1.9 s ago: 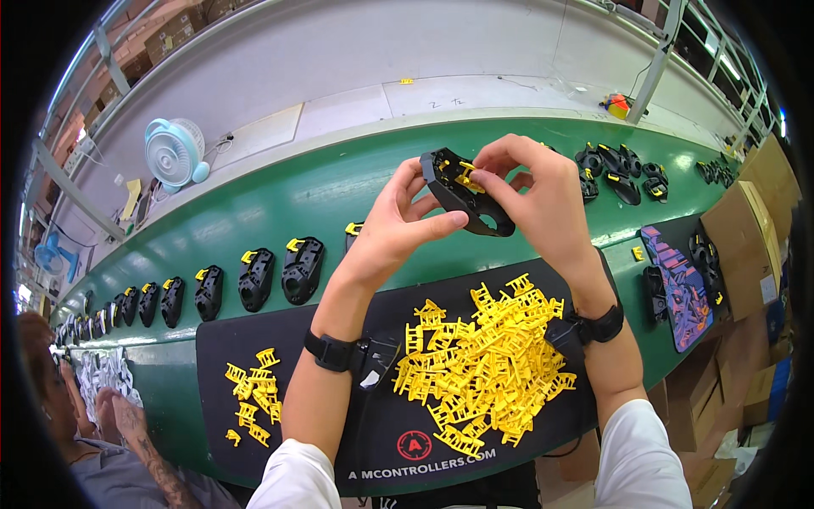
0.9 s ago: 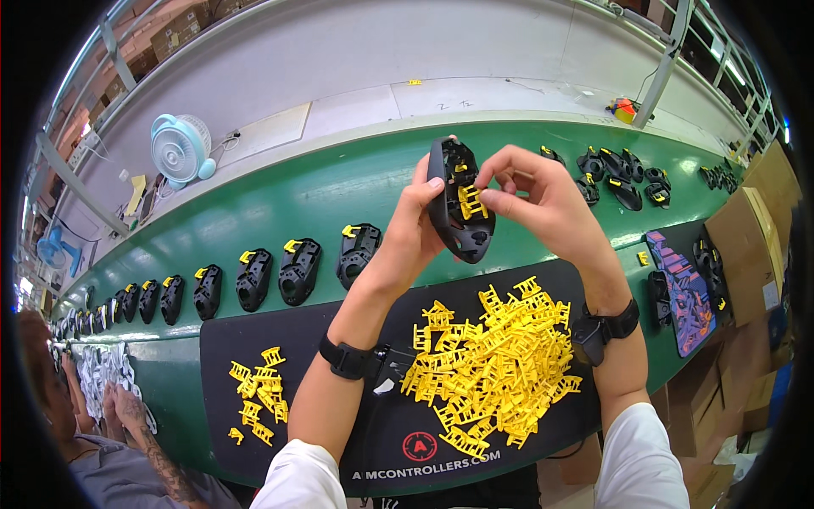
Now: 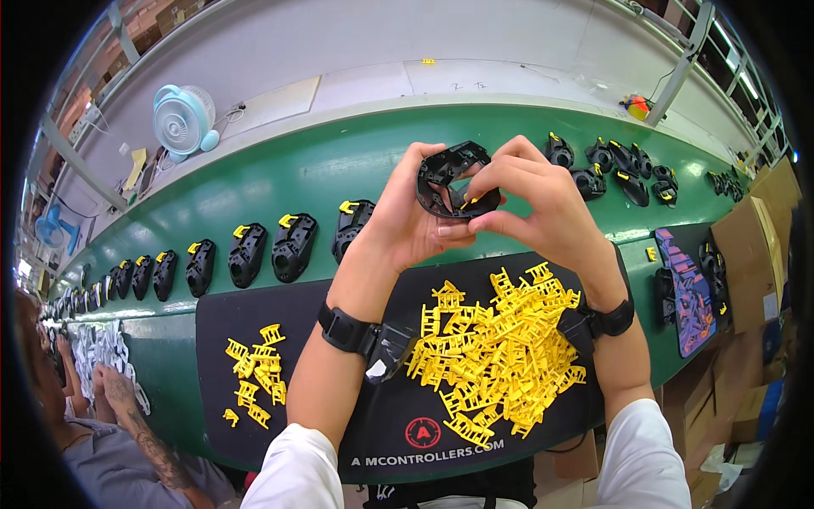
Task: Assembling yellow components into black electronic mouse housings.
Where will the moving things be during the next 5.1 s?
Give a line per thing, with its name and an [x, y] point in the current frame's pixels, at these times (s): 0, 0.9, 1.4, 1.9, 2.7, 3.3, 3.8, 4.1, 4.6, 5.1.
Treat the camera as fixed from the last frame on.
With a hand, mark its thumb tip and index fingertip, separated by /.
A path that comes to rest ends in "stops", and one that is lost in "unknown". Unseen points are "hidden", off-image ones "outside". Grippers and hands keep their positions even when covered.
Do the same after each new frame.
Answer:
black mouse housing: [457, 182] [413, 225] [349, 225] stops
black mouse housing: [558, 151] [558, 151] [549, 152] [466, 141] [524, 166] [533, 165] [534, 165] [514, 173] [485, 175] [474, 193]
yellow plastic component: hidden [460, 250] [537, 180] [516, 164] [508, 159] [509, 160] [502, 165] [495, 181] [476, 187] [463, 194]
left hand: [433, 146]/[479, 174] [431, 224]/[391, 199] [425, 203]/[393, 186] [434, 158]/[438, 142] [510, 185]/[495, 148] [519, 186]/[503, 148] [492, 156]/[492, 136] [460, 131]/[487, 130] [433, 124]/[485, 159] [420, 135]/[471, 176]
right hand: [475, 228]/[479, 194] [475, 247]/[474, 236] [540, 178]/[547, 181] [525, 156]/[508, 160] [523, 152]/[523, 141] [525, 153]/[527, 146] [522, 157]/[523, 149] [506, 180]/[504, 170] [486, 209]/[493, 183] [468, 225]/[477, 192]

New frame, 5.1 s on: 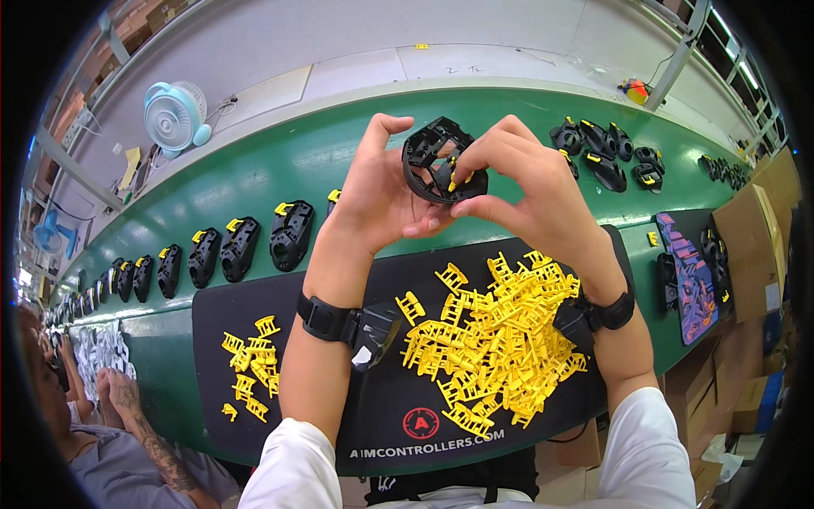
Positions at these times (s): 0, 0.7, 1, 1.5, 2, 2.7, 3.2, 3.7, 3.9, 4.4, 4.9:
black mouse housing: [444, 162] [393, 211] [394, 220] [309, 229] stops
black mouse housing: [547, 170] [547, 170] [547, 170] [553, 162] [472, 145] [447, 143] [474, 148] [490, 160] [491, 159] [476, 161] [466, 170]
yellow plastic component: [410, 307] [408, 307] [461, 214] [486, 181] [518, 138] [506, 120] [506, 139] [495, 140] [493, 140] [486, 149] [474, 169]
left hand: [408, 116]/[462, 156] [419, 207]/[374, 184] [414, 188]/[369, 176] [429, 169]/[420, 172] [455, 169]/[449, 181] [439, 164]/[425, 120] [463, 171]/[461, 127] [489, 188]/[480, 137] [493, 181]/[487, 137] [460, 141]/[465, 115] [438, 112]/[476, 121]
right hand: [460, 208]/[468, 173] [421, 301]/[420, 281] [478, 219]/[468, 214] [520, 181]/[517, 176] [518, 137]/[505, 144] [517, 126]/[503, 108] [506, 146]/[500, 125] [504, 140]/[505, 130] [503, 140]/[508, 134] [497, 143]/[498, 136] [480, 177]/[482, 171]

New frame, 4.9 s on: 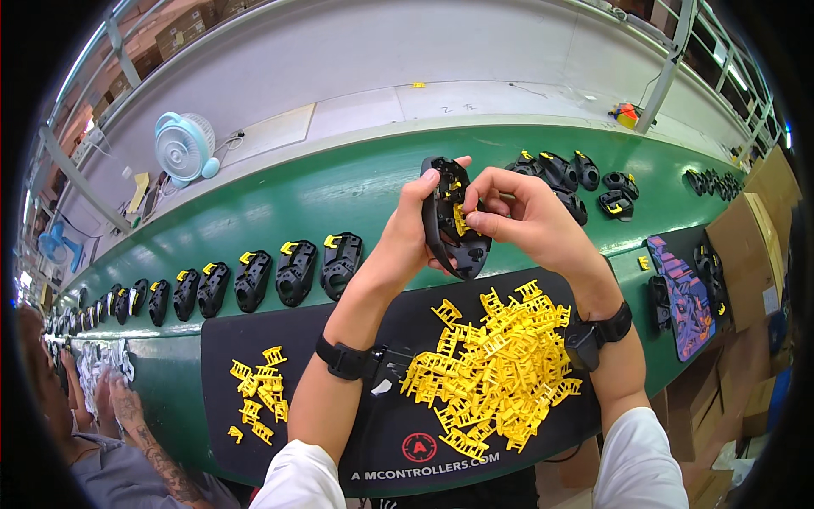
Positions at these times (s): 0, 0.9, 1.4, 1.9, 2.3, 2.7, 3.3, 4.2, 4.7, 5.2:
black mouse housing: [454, 218] [407, 230] [396, 253] [339, 261] stops
black mouse housing: [524, 168] [524, 168] [524, 168] [524, 168] [452, 187] [343, 188] [460, 173] [486, 182] [487, 185] [462, 201]
yellow plastic component: [460, 218] [417, 228] hidden hidden hidden hidden hidden hidden hidden hidden
yellow plastic component: [446, 312] [446, 312] [447, 304] [488, 206] [482, 193] [473, 166] [516, 157] [480, 185] [477, 186] [463, 202]
left hand: [429, 164]/[466, 167] [399, 182]/[430, 209] [423, 243]/[378, 224] [389, 212]/[364, 199] [410, 198]/[398, 198] [406, 173]/[412, 168] [436, 172]/[432, 140] [495, 224]/[446, 137] [504, 231]/[442, 133] [444, 176]/[452, 140]
right hand: [468, 222]/[471, 216] [433, 266]/[437, 240] [456, 304]/[455, 286] [497, 207]/[491, 202] [493, 191]/[490, 186] [490, 162]/[481, 150] [521, 154]/[503, 137] [488, 183]/[486, 163] [490, 176]/[491, 166] [475, 202]/[471, 194]

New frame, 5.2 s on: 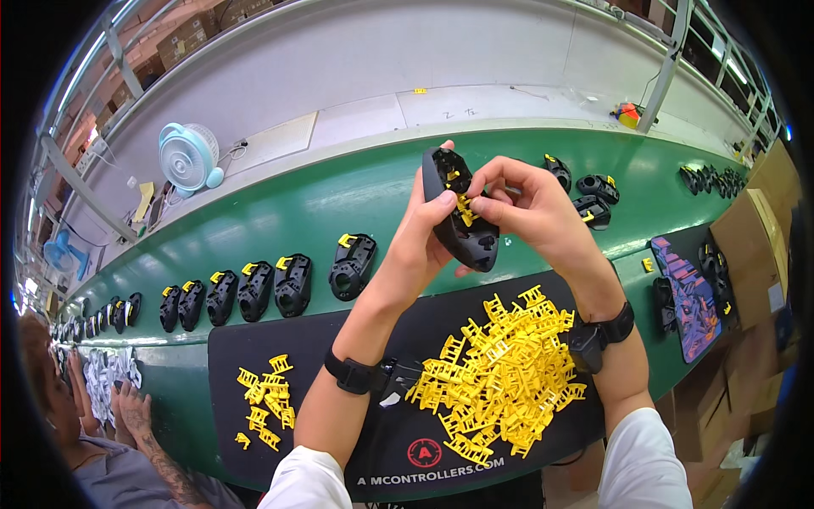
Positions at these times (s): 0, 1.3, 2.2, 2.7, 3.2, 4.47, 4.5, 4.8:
black mouse housing: [459, 210] [408, 257] [363, 263] stops
black mouse housing: [544, 214] [544, 214] [424, 215] [449, 204] [471, 201] [432, 218] [431, 220] [432, 232]
yellow plastic component: hidden [482, 263] [512, 174] [485, 201] [479, 189] [459, 207] [457, 213] hidden
left hand: [445, 183]/[452, 146] [426, 236]/[386, 224] [414, 177]/[435, 179] [417, 176]/[442, 160] [477, 208]/[461, 158] [412, 166]/[464, 169] [413, 167]/[463, 173] [412, 183]/[452, 206]
right hand: [476, 208]/[472, 200] [488, 257]/[493, 254] [520, 163]/[501, 178] [493, 194]/[487, 179] [492, 183]/[494, 174] [465, 223]/[472, 203] [464, 231]/[469, 209] [456, 264]/[453, 236]

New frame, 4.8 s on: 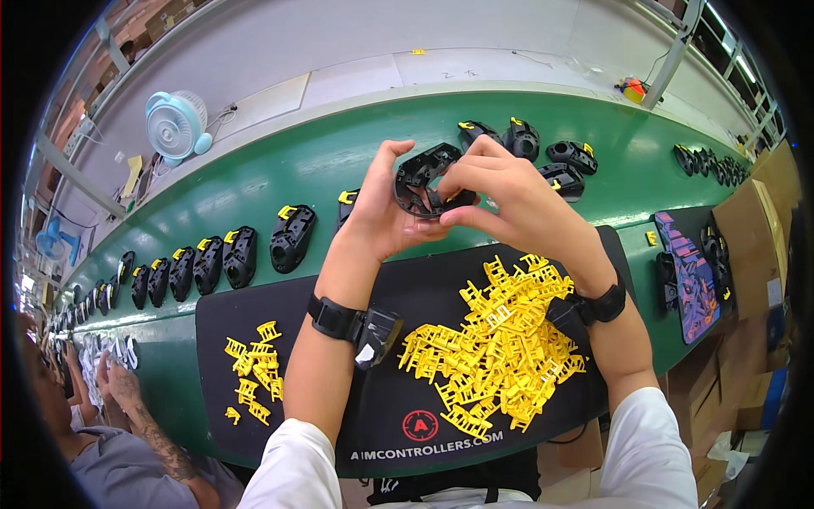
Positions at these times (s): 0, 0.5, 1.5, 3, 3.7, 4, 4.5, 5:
black mouse housing: [431, 181] [415, 200] [329, 218] stops
black mouse housing: [478, 135] [478, 135] [482, 128] [533, 141] [559, 146] [480, 151] [430, 178] [374, 181]
black mouse housing: [521, 140] [521, 140] [521, 140] [521, 140] [521, 140] [521, 140] [521, 140] [472, 142]
yellow plastic component: hidden [462, 296] [523, 119] [489, 151] [479, 159] [466, 159] hidden hidden
yellow plastic component: hidden hidden [475, 290] [475, 290] [475, 290] [475, 290] [475, 290] [476, 177]
left hand: [407, 137]/[451, 161] [434, 201]/[398, 175] [470, 131]/[454, 96] [468, 151]/[469, 93] [456, 139]/[473, 105] [394, 110]/[460, 114] [424, 170]/[406, 148] [415, 167]/[388, 161]
right hand: [454, 223]/[451, 193] [468, 292]/[462, 285] [538, 129]/[526, 114] [501, 144]/[498, 136] [487, 163]/[489, 154] [478, 199]/[485, 160] [472, 255]/[463, 230] [476, 172]/[479, 167]

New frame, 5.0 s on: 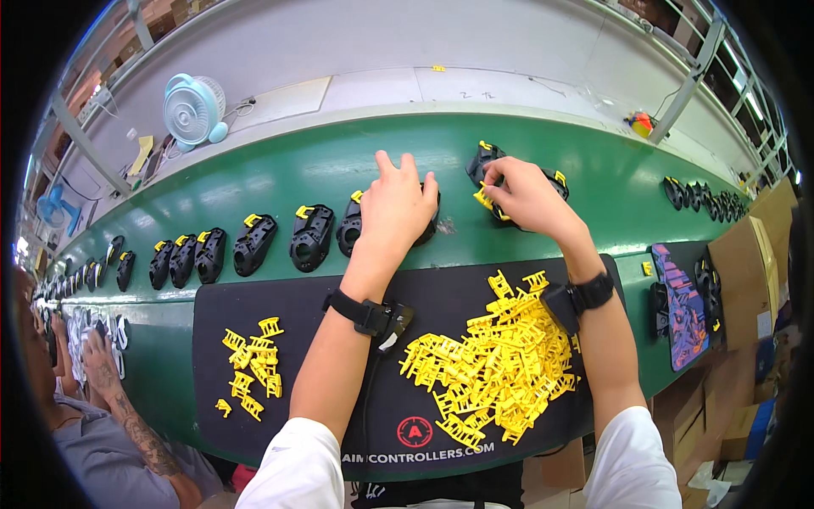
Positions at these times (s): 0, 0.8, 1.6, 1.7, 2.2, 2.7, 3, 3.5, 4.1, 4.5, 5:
black mouse housing: [485, 164] [432, 150] [511, 164] [511, 164] [507, 163] [484, 175] [480, 176] [455, 175] [429, 198] [421, 215] [411, 236]
black mouse housing: [506, 214] [506, 214] [506, 214] [506, 214] [506, 214] [506, 214] [506, 214] [506, 214] [506, 214] [506, 214] [453, 204]
yellow plastic component: [486, 197] [529, 128] [517, 148] [516, 148] [512, 152] [493, 175] [486, 176] [467, 187] hidden hidden hidden
yellow plastic component: [500, 285] [500, 285] [500, 285] [500, 285] [500, 285] [500, 285] [500, 285] [500, 285] [500, 285] [492, 269] [502, 178]
left hand: [428, 183]/[402, 174] [413, 137]/[427, 134] [506, 183]/[489, 112] [513, 187]/[492, 115] [513, 181]/[490, 116] [472, 135]/[476, 111] [464, 130]/[490, 128] [430, 127]/[473, 152] [438, 185]/[417, 165] [445, 223]/[431, 182] [452, 166]/[445, 172]
right hand: [486, 193]/[488, 188] [540, 122]/[530, 117] [523, 144]/[522, 136] [521, 144]/[521, 137] [519, 148]/[522, 141] [497, 176]/[503, 167] [487, 180]/[498, 169] [471, 214]/[481, 182] [496, 267]/[487, 233] [499, 276]/[492, 260] [505, 182]/[500, 171]

